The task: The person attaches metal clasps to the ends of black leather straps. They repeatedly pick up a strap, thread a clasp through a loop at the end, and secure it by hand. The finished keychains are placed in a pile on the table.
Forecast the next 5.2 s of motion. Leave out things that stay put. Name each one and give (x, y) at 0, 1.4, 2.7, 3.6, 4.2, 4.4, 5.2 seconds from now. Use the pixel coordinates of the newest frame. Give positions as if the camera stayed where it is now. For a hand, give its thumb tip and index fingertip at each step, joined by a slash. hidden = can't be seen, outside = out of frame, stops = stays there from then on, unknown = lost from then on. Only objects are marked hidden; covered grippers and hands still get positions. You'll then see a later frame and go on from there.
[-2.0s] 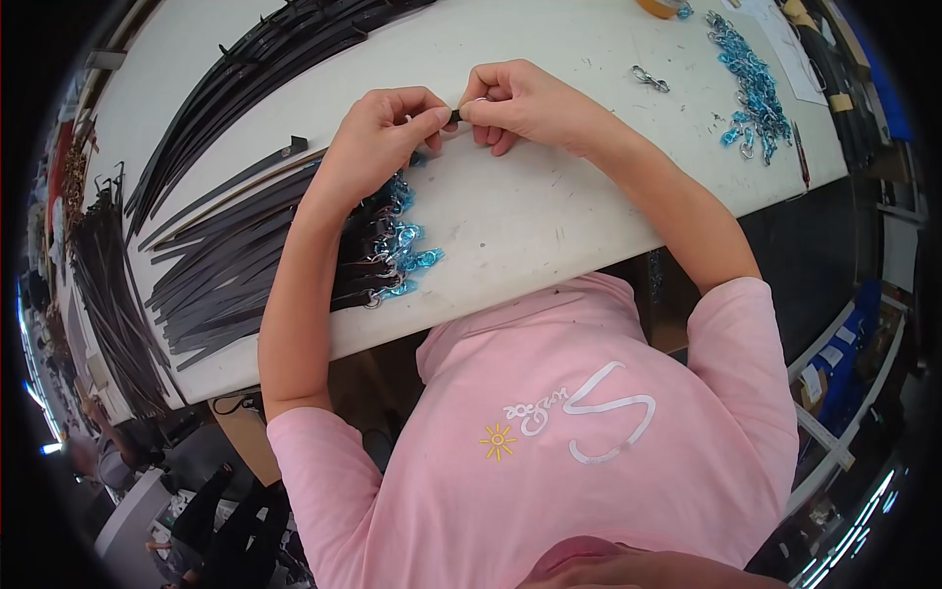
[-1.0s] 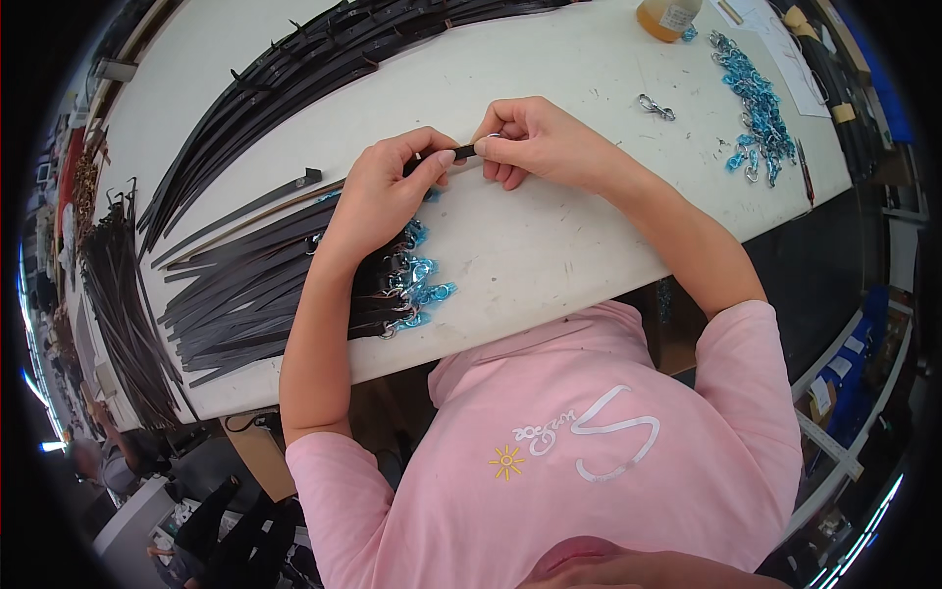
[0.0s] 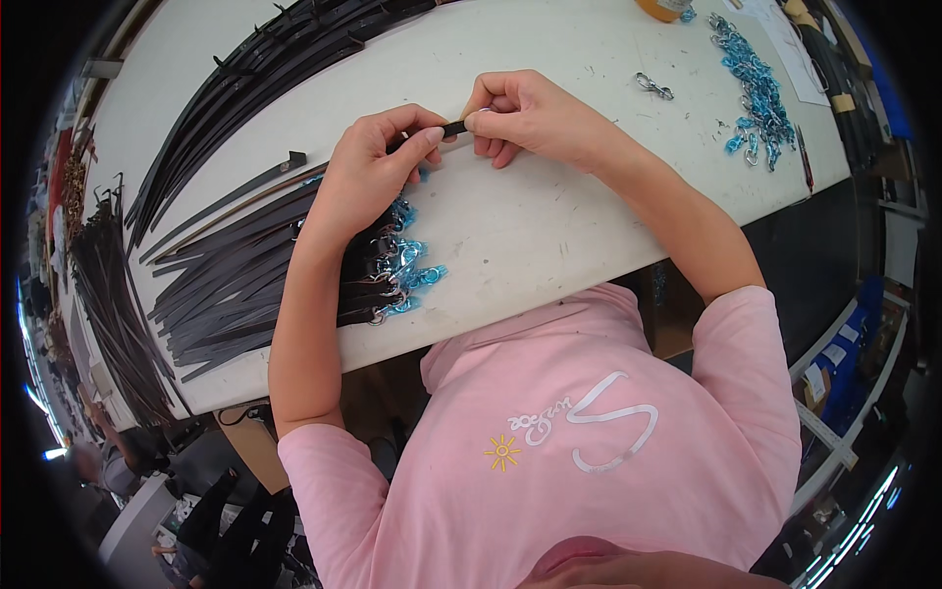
left hand: (439, 132)/(445, 137) (458, 144)/(449, 126) stops

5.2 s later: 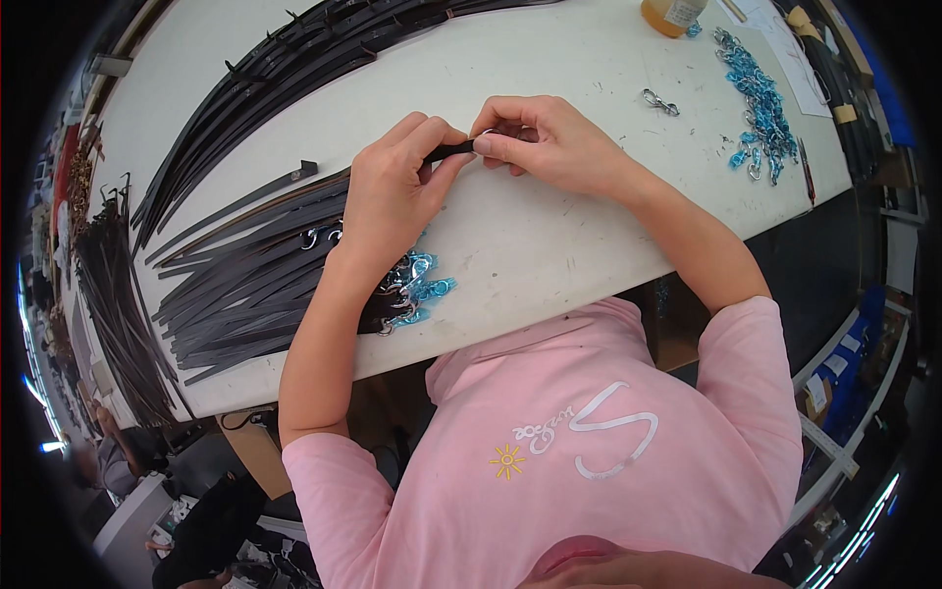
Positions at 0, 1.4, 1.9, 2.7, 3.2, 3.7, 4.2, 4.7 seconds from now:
left hand: (465, 159)/(455, 144) (447, 152)/(453, 152) (447, 150)/(451, 151) (447, 140)/(463, 139) (461, 136)/(463, 147) (456, 143)/(462, 142) (457, 147)/(457, 147) (467, 135)/(463, 146)

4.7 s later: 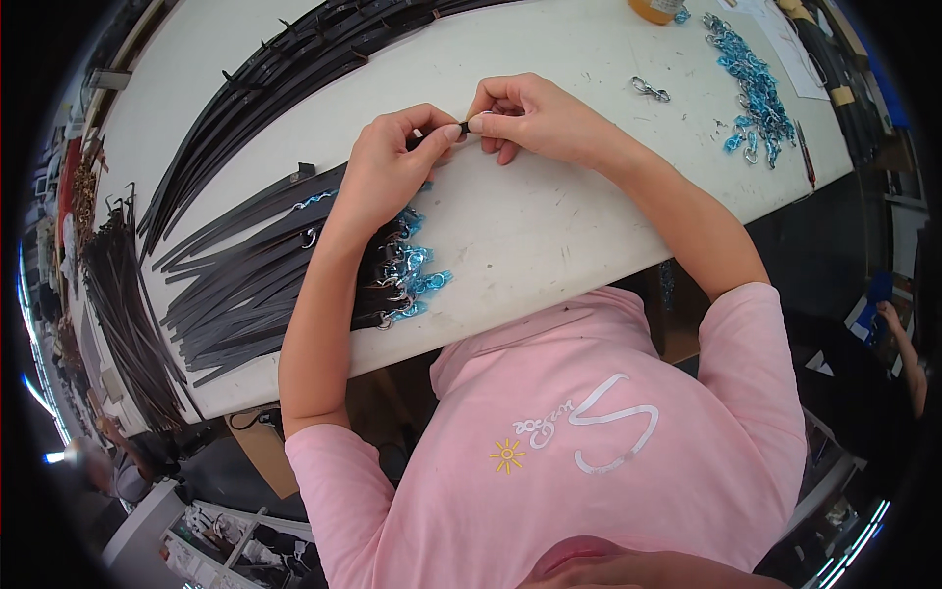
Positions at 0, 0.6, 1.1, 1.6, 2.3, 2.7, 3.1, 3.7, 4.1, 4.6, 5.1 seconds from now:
black leather strap with metal clasp: (316, 178) (315, 177) (318, 173) (309, 182) (311, 179) (319, 173) (304, 215) (310, 204) (305, 212) (312, 209) (263, 187)
left hand: (458, 130)/(456, 141) (443, 133)/(450, 137) (449, 133)/(449, 144) (437, 141)/(438, 152) (431, 147)/(439, 164) (436, 157)/(438, 162) (435, 178)/(433, 168) (432, 183)/(433, 176) (427, 180)/(430, 162) (426, 182)/(430, 162) (244, 179)/(239, 200)
right hand: (472, 123)/(480, 132) (472, 123)/(479, 133) (473, 124)/(480, 133) (474, 128)/(482, 140) (465, 130)/(465, 158) (478, 147)/(473, 158) (480, 164)/(477, 154) (469, 181)/(474, 177) (475, 170)/(468, 153) (482, 165)/(472, 148) (399, 123)/(391, 128)

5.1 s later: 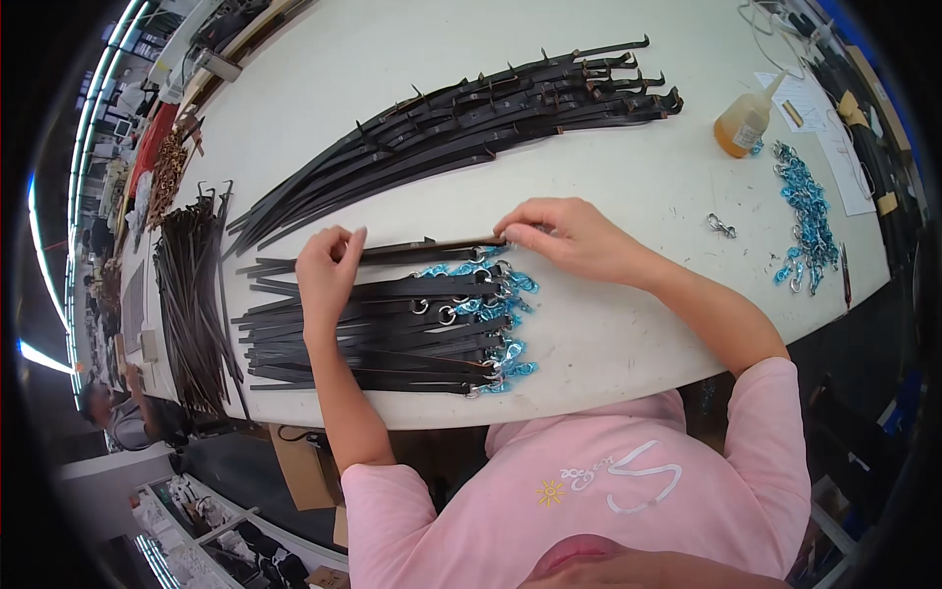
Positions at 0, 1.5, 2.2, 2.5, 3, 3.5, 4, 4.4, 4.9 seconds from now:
black leather strap: hidden (352, 269) (350, 266) (372, 265) (379, 264) (377, 266) (376, 266) (360, 267) (351, 271)
metal clasp with blue film: hidden (792, 193) (521, 260) (520, 257) (518, 252) (516, 251) (519, 250) (513, 263) (512, 266)
left hand: (363, 231)/(353, 247) (450, 261)/(453, 238) (441, 254)/(447, 243) (477, 270)/(483, 248) (471, 265)/(478, 245) (468, 266)/(474, 244) (472, 265)/(473, 243) (447, 248)/(442, 227) (429, 252)/(429, 241)
right hand: (520, 230)/(510, 229) (792, 204)/(792, 187) (524, 265)/(519, 252) (518, 259)/(514, 260) (518, 238)/(507, 245) (516, 239)/(507, 247) (519, 233)/(507, 242) (514, 249)/(504, 252) (514, 275)/(523, 257)

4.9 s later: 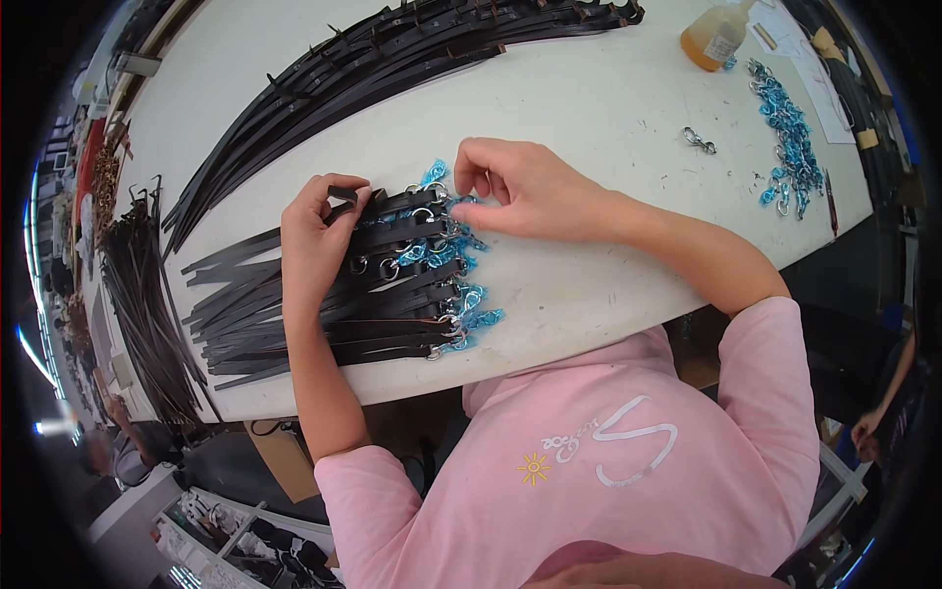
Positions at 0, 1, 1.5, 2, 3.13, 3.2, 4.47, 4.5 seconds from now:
black leather strap: (272, 241) (305, 253) (311, 222) (293, 206) (343, 212) stops
left hand: (362, 201)/(361, 189) (410, 241)/(406, 218) (340, 207)/(333, 203) (330, 173)/(331, 176) (483, 183)/(486, 168) (484, 184)/(486, 171) (486, 209)/(496, 172) (488, 210)/(495, 172)
right hand: (462, 212)/(470, 190) (473, 218)/(461, 193) (560, 91)/(584, 94) (732, 82)/(722, 61) (513, 170)/(508, 175) (514, 171)/(508, 177) (528, 187)/(518, 167) (527, 187)/(519, 167)

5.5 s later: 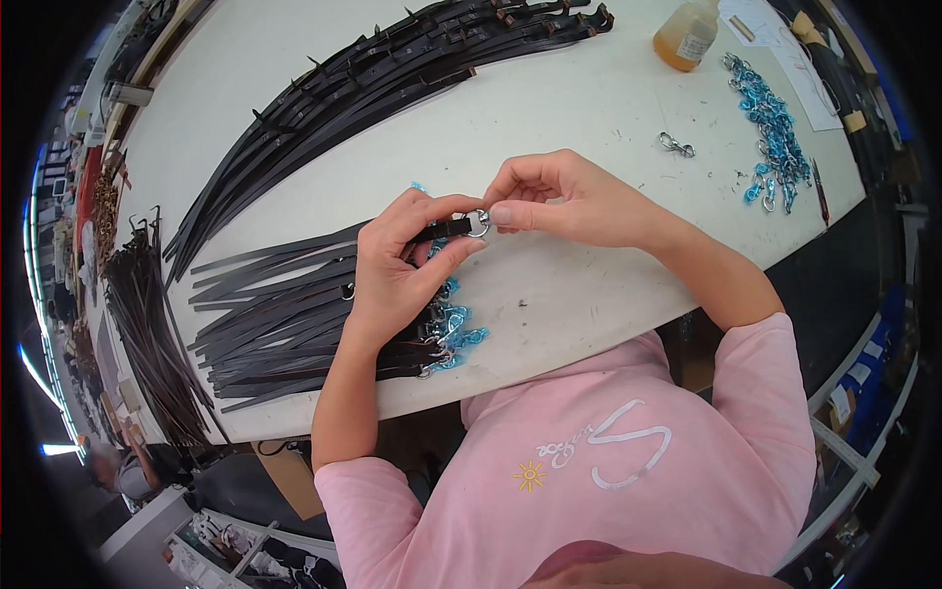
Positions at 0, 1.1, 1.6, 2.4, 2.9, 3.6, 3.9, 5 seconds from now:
metal clasp with blue film: (489, 219) (504, 227) (529, 215) (534, 202) stops
left hand: (475, 243)/(472, 202) (505, 244)/(509, 199) (475, 229)/(481, 225) (484, 211)/(486, 214) (488, 213)/(486, 217) (485, 210)/(485, 213) (480, 203)/(486, 212) (480, 197)/(483, 215)
right hand: (494, 210)/(487, 215) (500, 226)/(493, 234) (504, 210)/(504, 214) (501, 193)/(502, 200) (499, 197)/(497, 203) unknown

